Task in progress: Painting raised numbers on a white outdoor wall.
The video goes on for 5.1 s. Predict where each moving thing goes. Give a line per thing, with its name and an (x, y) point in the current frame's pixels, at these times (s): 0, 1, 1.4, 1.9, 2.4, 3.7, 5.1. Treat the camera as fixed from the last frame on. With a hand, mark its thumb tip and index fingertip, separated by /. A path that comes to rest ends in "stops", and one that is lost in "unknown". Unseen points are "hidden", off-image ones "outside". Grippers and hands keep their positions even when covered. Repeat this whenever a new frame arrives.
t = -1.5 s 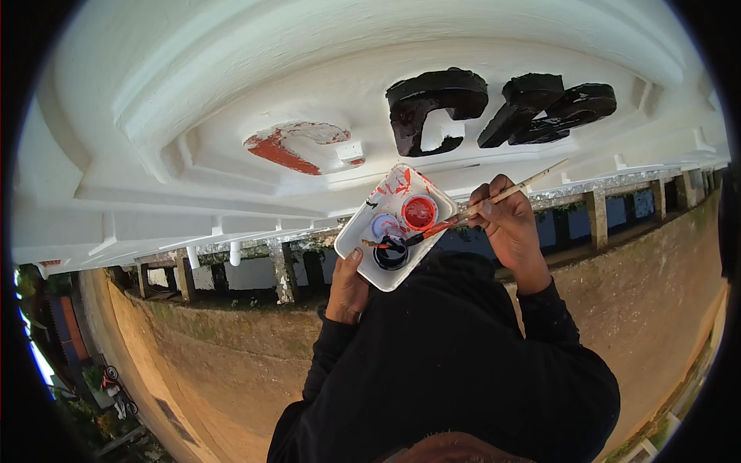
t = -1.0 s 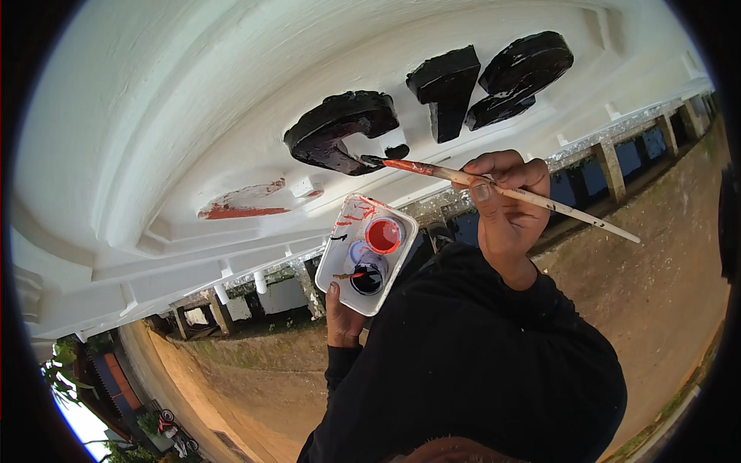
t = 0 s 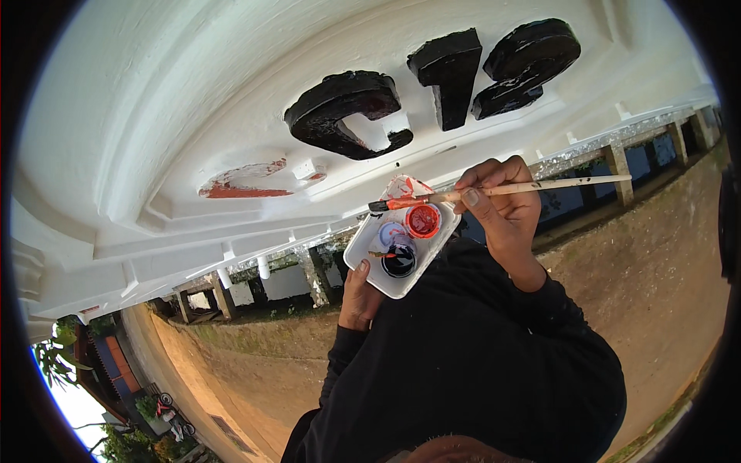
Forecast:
white tray with paint cups: (402, 236) (381, 223) (352, 230) (346, 248) (327, 255) (314, 276) (337, 249)
long wooden paintbrush: (500, 190) (321, 286) (343, 268) (328, 294) (291, 327) (277, 339) (322, 287)
pink cloth rag: hidden hidden hidden hidden (718, 254) (475, 169) hidden
left hand: (362, 261)/(374, 239) (341, 249)/(363, 231) (334, 203)/(358, 178) (308, 243)/(327, 217) (293, 289)/(310, 265) (280, 305)/(301, 281) (308, 238)/(331, 215)
right hand: (469, 196)/(487, 184) (598, 208)/(699, 183) unknown

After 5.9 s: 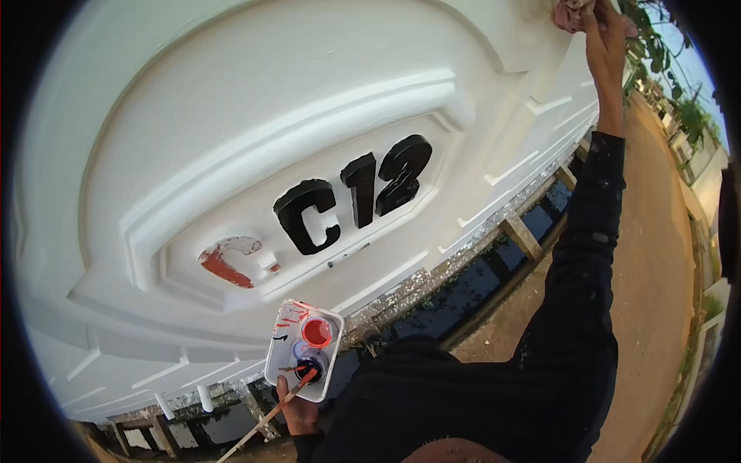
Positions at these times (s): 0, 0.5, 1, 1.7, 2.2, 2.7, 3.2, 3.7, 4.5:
white tray with paint cups: (304, 350) (307, 341) (330, 329) (325, 315) (329, 316) (325, 318) (328, 323) (324, 330) (322, 335)
long wooden paintbrush: (264, 420) (273, 407) (282, 405) (276, 363) (389, 265) (397, 275) (412, 252) (406, 237) (408, 241)
left hand: (276, 375)/(291, 357) (280, 370)/(293, 354) (303, 356)/(309, 341) (305, 345)/(314, 335) (305, 337)/(314, 327) (301, 339)/(307, 328) (303, 343)/(310, 329) (295, 347)/(304, 335) (295, 354)/(300, 341)
right hand: (598, 11)/outside outside (415, 305)/(393, 257) (314, 354)/(305, 345) (378, 275)/(377, 268) (389, 277)/(393, 272) (410, 248)/(417, 244) (389, 236)/(405, 230) (383, 241)/(397, 233)

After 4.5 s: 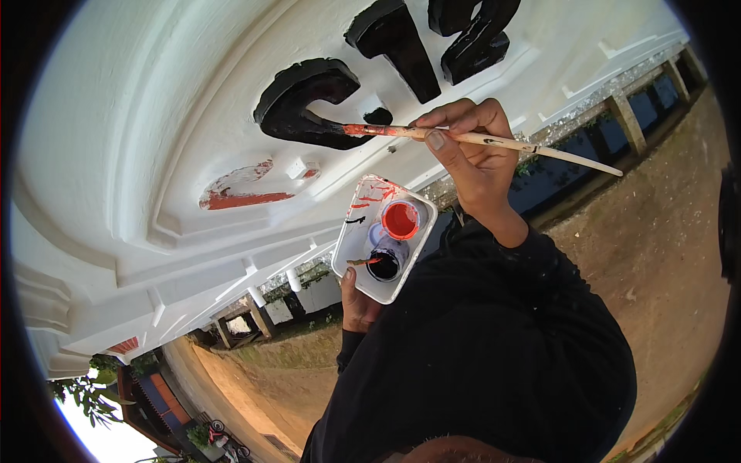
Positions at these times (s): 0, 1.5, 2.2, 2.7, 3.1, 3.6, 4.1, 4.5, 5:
long wooden paintbrush: (475, 139) (508, 125) (504, 115) (521, 112) (519, 107) (517, 112) (506, 113) (504, 117) (505, 135)
right hand: (435, 138)/(456, 127) (438, 111)/(457, 114) (419, 102)/(443, 108) (434, 94)/(458, 108) (435, 90)/(459, 103) (422, 93)/(450, 106) (404, 97)/(433, 106) (408, 97)/(439, 96) (448, 120)/(476, 117)

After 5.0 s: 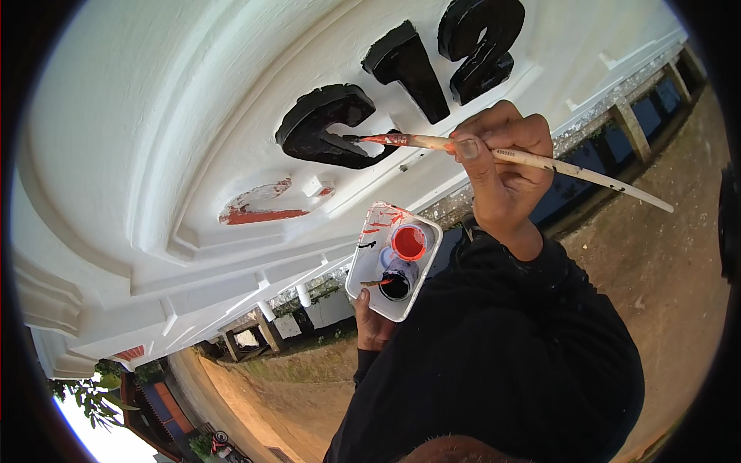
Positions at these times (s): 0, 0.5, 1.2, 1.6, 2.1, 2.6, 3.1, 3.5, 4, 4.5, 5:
white tray with paint cups: (394, 260) (398, 258) (404, 254) (411, 251) stops
long wooden paintbrush: (509, 155) (490, 201) (498, 183) (491, 192) (490, 204) (477, 231) (450, 262) (444, 266) (420, 269) (428, 265) (432, 256)
right hand: (457, 142)/(483, 138) (425, 181)/(445, 175) (429, 166)/(445, 163) (420, 171)/(433, 171) (422, 177)/(439, 175) (411, 183)/(426, 187) (400, 192)/(405, 200) (394, 191)/(397, 201) (391, 212)/(376, 210) (401, 209)/(378, 209) (396, 202)/(372, 197)

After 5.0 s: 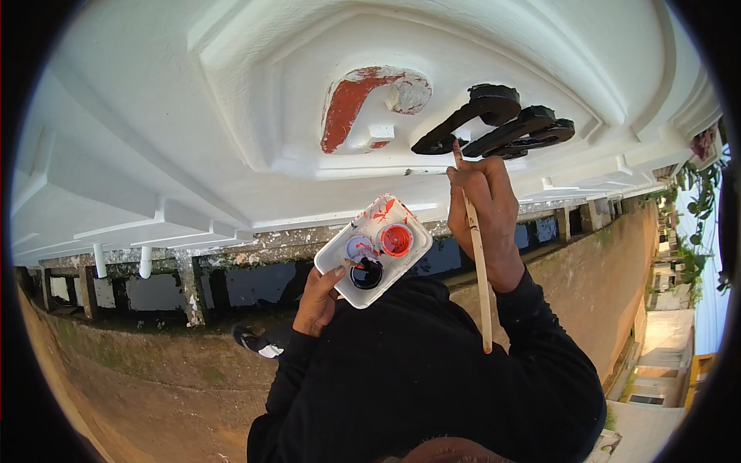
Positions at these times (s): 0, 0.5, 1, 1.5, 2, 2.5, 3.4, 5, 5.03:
long wooden paintbrush: (477, 241) (486, 239) (498, 245) (471, 241) (500, 250) (513, 243) (477, 248) (498, 244) (497, 244)
right hand: (452, 190)/(451, 175) (458, 181)/(463, 174) (462, 180)/(468, 181) (446, 188)/(452, 184) (464, 185)/(473, 187) (477, 188)/(489, 194) (447, 212)/(461, 216) (466, 197)/(482, 205) (464, 197)/(480, 206)

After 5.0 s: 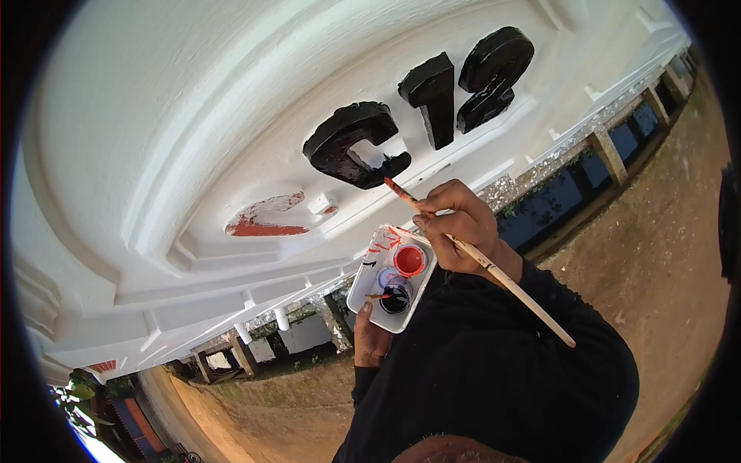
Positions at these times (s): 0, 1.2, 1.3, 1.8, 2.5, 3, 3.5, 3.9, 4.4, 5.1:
long wooden paintbrush: (478, 255) (502, 221) (501, 217) (523, 222) (531, 185) (532, 173) (539, 165) (539, 151) (541, 151) (546, 164)
right hand: (420, 219)/(433, 225) (430, 200)/(445, 200) (429, 199)/(446, 199) (460, 195)/(479, 196) (447, 164)/(467, 164) (439, 158)/(458, 159) (456, 148)/(476, 151) (460, 141)/(479, 144) (462, 143)/(482, 141) (462, 150)/(482, 150)

